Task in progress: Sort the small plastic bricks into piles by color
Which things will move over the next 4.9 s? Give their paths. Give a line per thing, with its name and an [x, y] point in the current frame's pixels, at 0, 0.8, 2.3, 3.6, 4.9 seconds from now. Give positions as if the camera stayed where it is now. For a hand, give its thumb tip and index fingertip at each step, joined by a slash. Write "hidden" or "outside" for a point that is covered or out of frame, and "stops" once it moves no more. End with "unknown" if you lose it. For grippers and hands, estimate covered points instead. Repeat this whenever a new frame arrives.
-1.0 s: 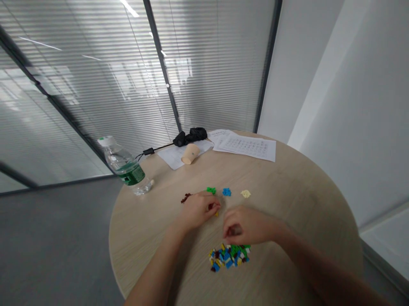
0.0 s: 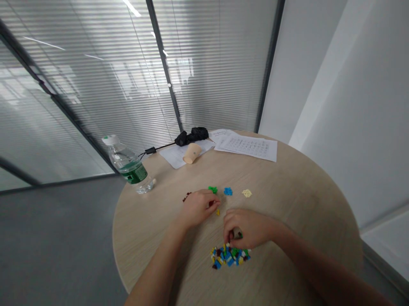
cream brick: [228, 245] [248, 190] [244, 192] hidden hidden
green brick: hidden [237, 238] [238, 240] [212, 191] [208, 190]
left hand: [218, 202]/[218, 208] [217, 213]/[222, 215] [230, 245]/[240, 240] [213, 194]/[213, 195] [208, 188]/[205, 191]
right hand: [231, 245]/[227, 247] [250, 190]/[249, 193] [245, 190]/[242, 192] [242, 191]/[239, 193] [235, 210]/[234, 213]

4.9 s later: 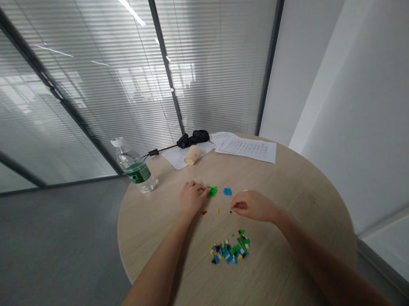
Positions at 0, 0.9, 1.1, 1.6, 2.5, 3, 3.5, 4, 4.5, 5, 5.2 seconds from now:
green brick: [243, 231] [242, 232] [242, 232] [234, 213] [209, 189] [209, 189] hidden hidden hidden hidden hidden
small brown brick: [240, 231] [240, 231] [240, 231] [240, 231] [240, 231] [240, 231] [240, 231] [240, 231] [235, 233] [228, 200] [228, 200]
left hand: [208, 189]/[206, 191] [206, 185]/[206, 188] [210, 188]/[211, 191] [224, 205]/[223, 204] [207, 187]/[207, 189] [208, 190]/[208, 190] [200, 184]/[201, 186] [203, 199]/[203, 202] [205, 195]/[206, 199] [228, 204]/[220, 199] [229, 204]/[226, 203]
right hand: [235, 209]/[233, 212] [247, 233]/[240, 234] [246, 231]/[240, 233] [238, 215]/[236, 217] [233, 193]/[229, 190] [233, 195]/[228, 192] [229, 213]/[225, 214] [237, 229]/[234, 233] [238, 235]/[234, 237] [228, 202]/[228, 203] [227, 203]/[228, 204]

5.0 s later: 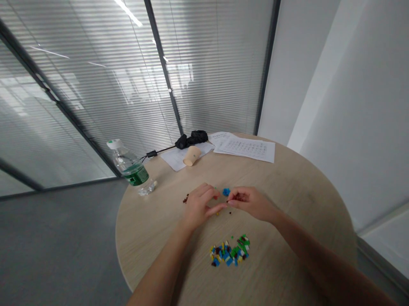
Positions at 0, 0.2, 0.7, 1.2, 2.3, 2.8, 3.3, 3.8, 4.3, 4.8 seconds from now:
small brown brick: [228, 201] [227, 202] [227, 201] [196, 194] hidden hidden hidden hidden hidden hidden
tiny green brick: [232, 237] [232, 237] [232, 237] [232, 237] [232, 237] [232, 235] [225, 202] [223, 202] [208, 192] [208, 192]
left hand: [227, 205]/[220, 200] [228, 205]/[225, 204] [228, 204]/[227, 202] [196, 193]/[197, 195] [192, 192]/[192, 194] [208, 197]/[209, 199] [225, 202]/[226, 207] [227, 202]/[223, 208] [207, 190]/[207, 192] [207, 192]/[207, 193]
right hand: [227, 204]/[228, 204] [227, 204]/[227, 205] [226, 203]/[227, 206] [229, 201]/[225, 200] [234, 228]/[230, 231] [236, 233]/[232, 238] [227, 205]/[228, 209] [226, 201]/[226, 205] [231, 199]/[227, 198] [231, 202]/[228, 203]

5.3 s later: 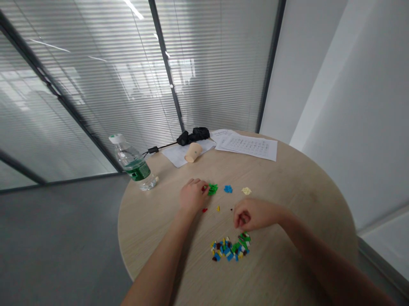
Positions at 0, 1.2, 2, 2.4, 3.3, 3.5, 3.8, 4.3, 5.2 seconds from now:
brown brick: [243, 235] [231, 204] [228, 201] [189, 188] [189, 193] hidden hidden hidden hidden
left hand: [208, 188]/[207, 189] [225, 197]/[226, 200] [226, 203]/[226, 205] [186, 188]/[187, 189] [187, 192]/[185, 197] [191, 188]/[189, 192] [195, 187]/[194, 191] stops
right hand: [242, 230]/[236, 230] [231, 207]/[232, 206] [228, 202]/[229, 202] [231, 198]/[227, 199] [231, 208]/[228, 210] [228, 229]/[225, 231] [228, 238]/[225, 241] [226, 240]/[224, 242] [228, 243]/[224, 244]

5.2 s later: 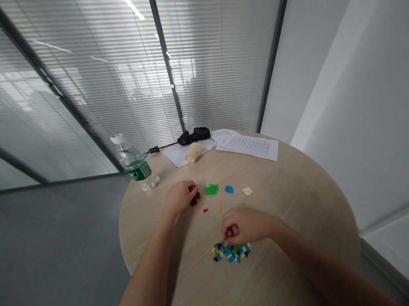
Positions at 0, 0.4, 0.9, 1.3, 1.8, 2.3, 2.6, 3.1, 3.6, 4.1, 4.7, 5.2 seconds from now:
yellow brick: [224, 242] [224, 241] [223, 236] [226, 205] [225, 204] [217, 207] stops
cream brick: hidden hidden hidden [231, 242] [231, 242] [231, 242] [231, 242] [231, 242] [231, 242] [230, 242] [245, 191] [246, 190]
left hand: [196, 188]/[196, 191] [197, 188]/[196, 191] [197, 188]/[197, 192] [220, 203]/[220, 205] [221, 205]/[222, 208] [211, 206]/[214, 208] [212, 206]/[216, 208] [215, 205]/[217, 207] [213, 203]/[216, 207] [214, 205]/[216, 208] [213, 203]/[216, 205] [212, 202]/[214, 204]
right hand: [229, 243]/[225, 244] [228, 243]/[225, 244] [226, 236]/[225, 237] [228, 207]/[227, 207] [227, 205]/[227, 205] [230, 201]/[227, 203] [230, 202]/[227, 204] [230, 205]/[226, 206] [233, 243]/[229, 243] [232, 246]/[229, 244] [247, 190]/[247, 191] [250, 189]/[249, 192]

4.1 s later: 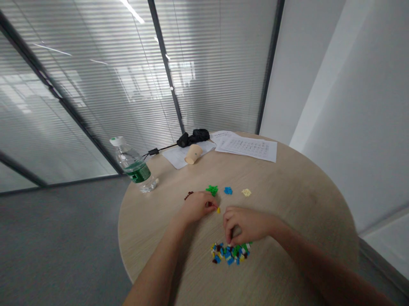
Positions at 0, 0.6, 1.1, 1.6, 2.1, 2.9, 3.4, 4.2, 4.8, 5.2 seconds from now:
cream brick: [229, 244] [244, 192] [246, 191] hidden hidden hidden hidden hidden hidden hidden
green brick: hidden [243, 236] [243, 236] [243, 236] [242, 236] [226, 203] [209, 189] hidden hidden hidden
left hand: [214, 207]/[216, 210] [213, 204]/[215, 206] [211, 203]/[214, 205] [212, 202]/[214, 205] [212, 202]/[213, 205] [226, 205]/[224, 207] [207, 192]/[208, 192] [206, 188]/[206, 190] [206, 188]/[206, 190] [212, 191]/[213, 193]
right hand: [231, 247]/[228, 246] [247, 191]/[246, 193] [249, 190]/[248, 193] [241, 203]/[239, 204] [243, 240]/[238, 238] [227, 201]/[226, 204] [231, 195]/[228, 197] [241, 232]/[238, 231] [254, 245]/[245, 245] [249, 243]/[245, 242]

